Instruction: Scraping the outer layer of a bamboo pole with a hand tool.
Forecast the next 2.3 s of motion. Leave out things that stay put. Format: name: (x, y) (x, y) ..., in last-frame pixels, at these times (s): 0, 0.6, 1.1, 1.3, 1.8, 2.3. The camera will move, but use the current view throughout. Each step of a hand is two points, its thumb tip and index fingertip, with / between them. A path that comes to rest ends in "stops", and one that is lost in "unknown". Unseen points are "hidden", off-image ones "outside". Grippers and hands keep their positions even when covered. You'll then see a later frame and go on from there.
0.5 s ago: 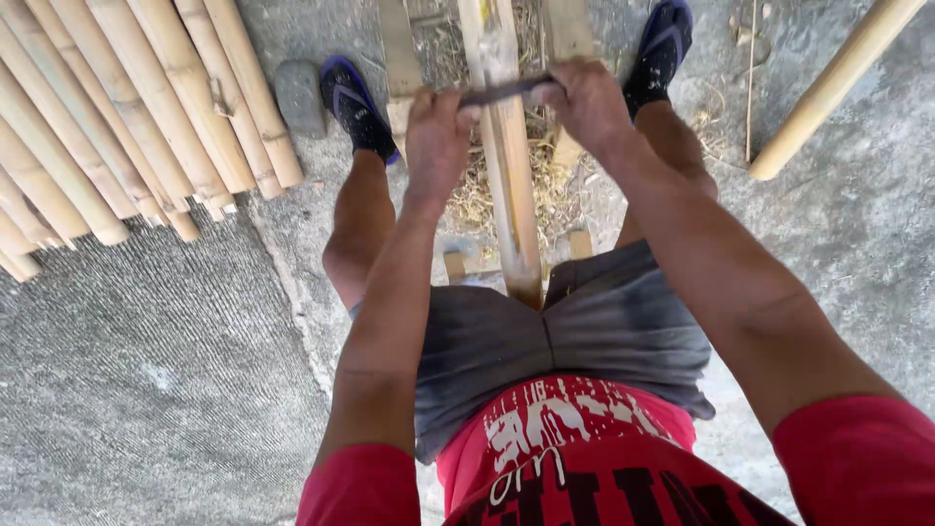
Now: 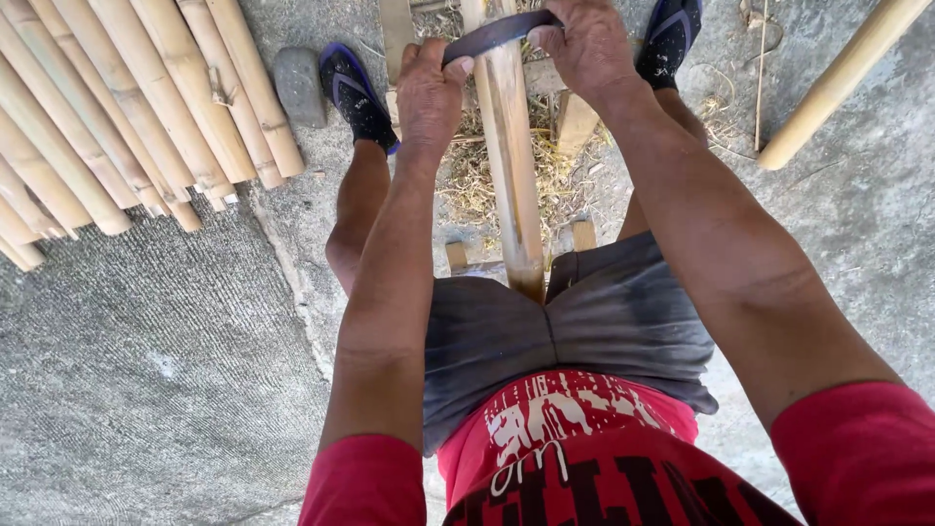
dark curved metal scraper blade: (500, 31) (501, 78) (503, 129) (507, 149) (519, 235) (522, 261)
left hand: (465, 62)/(458, 58) (473, 94)/(459, 85) (477, 149)/(459, 140) (481, 172)/(464, 164) (493, 251)/(478, 243) (495, 272)/(482, 264)
right hand: (527, 42)/(546, 31) (540, 69)/(555, 54) (529, 129)/(553, 108) (536, 154)/(554, 138) (547, 241)/(564, 229) (555, 263)/(570, 259)

